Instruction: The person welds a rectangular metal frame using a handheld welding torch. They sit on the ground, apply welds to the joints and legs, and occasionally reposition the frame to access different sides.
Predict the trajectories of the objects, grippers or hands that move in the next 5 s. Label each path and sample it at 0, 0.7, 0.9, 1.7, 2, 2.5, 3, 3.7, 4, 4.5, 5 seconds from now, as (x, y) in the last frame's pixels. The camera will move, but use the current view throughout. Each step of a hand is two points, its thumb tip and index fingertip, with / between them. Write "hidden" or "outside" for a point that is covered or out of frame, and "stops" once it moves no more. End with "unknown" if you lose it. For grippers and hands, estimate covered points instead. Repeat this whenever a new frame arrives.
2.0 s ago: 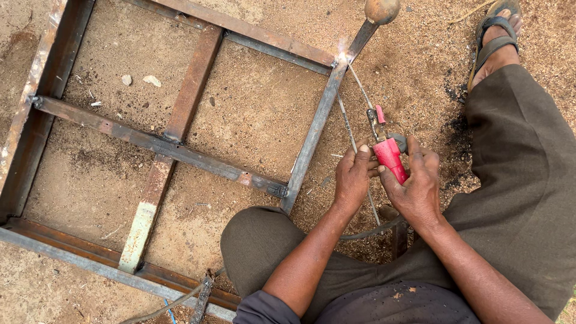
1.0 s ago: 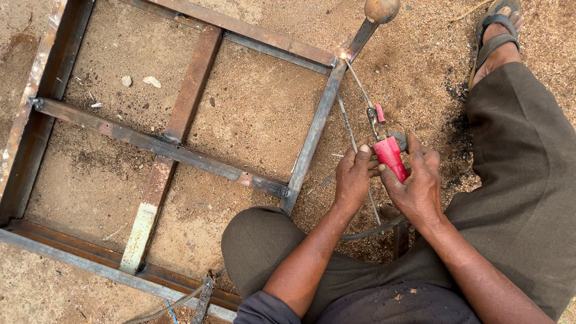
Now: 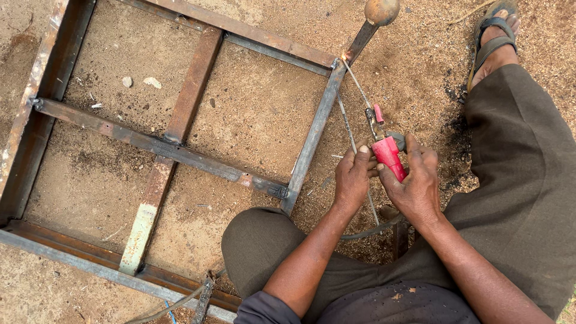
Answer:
red electrode holder: (384, 149) (385, 148) (384, 149) (384, 148) (384, 148) (387, 151) (435, 159) (399, 210) (348, 214) (302, 158) (348, 207)
welding rod: (356, 83) (360, 84) (358, 84) (357, 84) (358, 85) (350, 58) (427, 36) (345, 133) (283, 146) (259, 115) (282, 160)
long welding rod: (356, 157) (357, 156) (356, 157) (355, 156) (356, 155) (243, 152) outside outside outside outside outside
left hand: (363, 148)/(365, 140) (364, 149)/(365, 141) (363, 149)/(365, 141) (362, 148)/(363, 140) (363, 148)/(364, 141) (258, 143)/(256, 118) outside outside outside outside outside
right hand: (382, 170)/(414, 136) (382, 170)/(414, 136) (383, 170)/(414, 136) (383, 168)/(412, 136) (382, 168)/(413, 135) (382, 174)/(420, 137) (423, 188)/(455, 138) (403, 245)/(414, 187) (354, 248)/(370, 190) (299, 184)/(324, 135) (353, 241)/(364, 185)

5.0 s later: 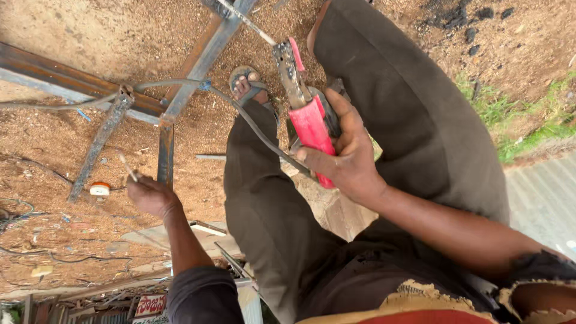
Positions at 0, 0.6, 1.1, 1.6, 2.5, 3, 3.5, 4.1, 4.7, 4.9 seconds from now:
red electrode holder: (307, 117) (512, 191) outside hidden hidden hidden hidden hidden hidden hidden
welding rod: (247, 21) outside hidden hidden hidden outside outside outside outside outside
long welding rod: (131, 173) (253, 257) (350, 191) (393, 171) outside hidden hidden hidden hidden hidden
left hand: (136, 174)/(133, 174) (269, 268)/(264, 260) (364, 207)/(356, 199) (408, 179)/(406, 164) outside unknown
right hand: (303, 154)/(329, 94) (478, 258)/(501, 148) outside unknown

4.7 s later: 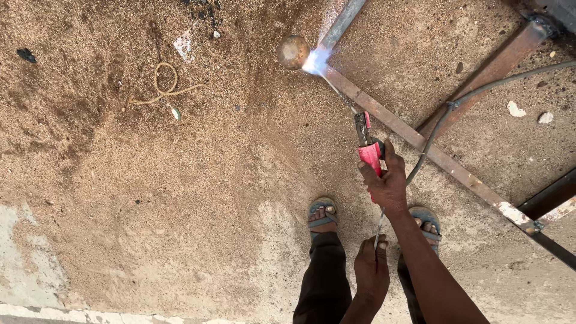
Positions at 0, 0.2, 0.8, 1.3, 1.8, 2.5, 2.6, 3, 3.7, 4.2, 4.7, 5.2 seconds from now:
red electrode holder: (369, 151) (368, 149) (368, 147) (367, 145) (367, 143) (367, 142) (367, 142) (366, 142) (365, 139) (365, 138) (365, 140) (351, 139)
welding rod: (338, 93) (338, 92) (336, 89) (336, 89) (336, 88) (335, 87) (335, 87) (335, 87) (334, 85) (334, 85) (334, 85) (323, 87)
long welding rod: (377, 236) (376, 234) (376, 233) (377, 229) (377, 227) (376, 225) (377, 225) (375, 224) (373, 221) (373, 219) (373, 218) (351, 226)
left hand: (382, 242)/(384, 238) (381, 242)/(383, 237) (383, 240)/(385, 235) (384, 240)/(385, 235) (384, 238)/(385, 234) (383, 237)/(385, 232) (383, 237)/(385, 232) (382, 237)/(384, 231) (381, 235)/(383, 230) (382, 233)/(384, 228) (382, 233)/(384, 228) (361, 228)/(369, 223)
right hand: (363, 165)/(386, 141) (363, 163)/(386, 139) (362, 161)/(389, 138) (360, 161)/(390, 136) (361, 158)/(389, 135) (360, 159)/(389, 133) (360, 158)/(389, 133) (359, 158)/(388, 132) (358, 154)/(387, 129) (358, 156)/(387, 130) (358, 155)/(388, 128) (354, 156)/(379, 121)

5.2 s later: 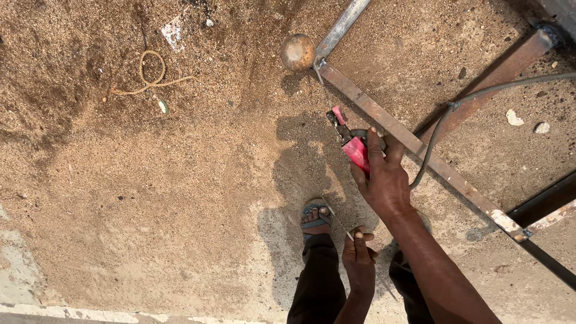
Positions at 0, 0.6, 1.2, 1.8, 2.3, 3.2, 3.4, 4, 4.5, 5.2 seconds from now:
red electrode holder: (353, 146) (446, 147) (460, 211) (450, 215) (446, 202) (438, 201) (439, 201) (440, 205) (454, 206) (391, 134)
welding rod: (324, 87) (359, 78) (359, 78) (359, 78) (336, 75) (356, 80) (345, 89) (325, 87) (380, 84) (328, 141)
long welding rod: (353, 239) (351, 236) (347, 217) (315, 157) (315, 134) stops
left hand: (357, 235)/(365, 229) (357, 233)/(363, 225) (352, 230)/(353, 219) (320, 162)/(319, 152) (345, 101)/(366, 74) (351, 68)/(354, 66) (334, 80)/(340, 72) (325, 78)/(333, 71) (367, 90)/(367, 85) (325, 151)/(322, 146)
right hand: (355, 163)/(383, 128) (436, 150)/(446, 141) (438, 234)/(441, 206) (426, 226)/(432, 212) (426, 212)/(441, 196) (416, 213)/(436, 195) (416, 211)/(437, 194) (417, 214)/(438, 199) (433, 211)/(432, 202) (394, 148)/(393, 122)

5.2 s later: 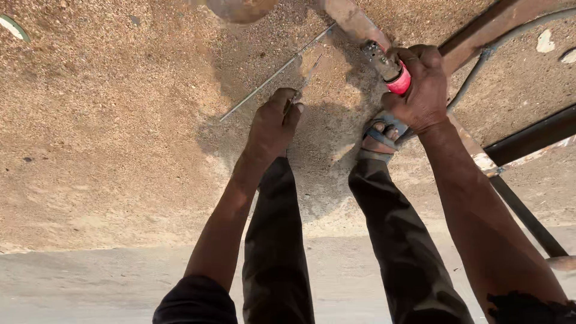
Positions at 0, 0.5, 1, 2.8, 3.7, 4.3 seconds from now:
red electrode holder: (392, 75) (386, 75) (380, 80) (339, 104) (324, 119) (311, 127)
welding rod: (303, 86) (314, 75) (325, 70) outside (302, 4) (274, 9)
left hand: (300, 105)/(295, 96) (303, 91)/(299, 80) (306, 82)/(308, 64) outside outside outside
right hand: (394, 96)/(398, 56) (383, 95)/(391, 54) (378, 93)/(388, 61) (313, 120)/(380, 102) (301, 134)/(355, 113) (305, 142)/(344, 113)

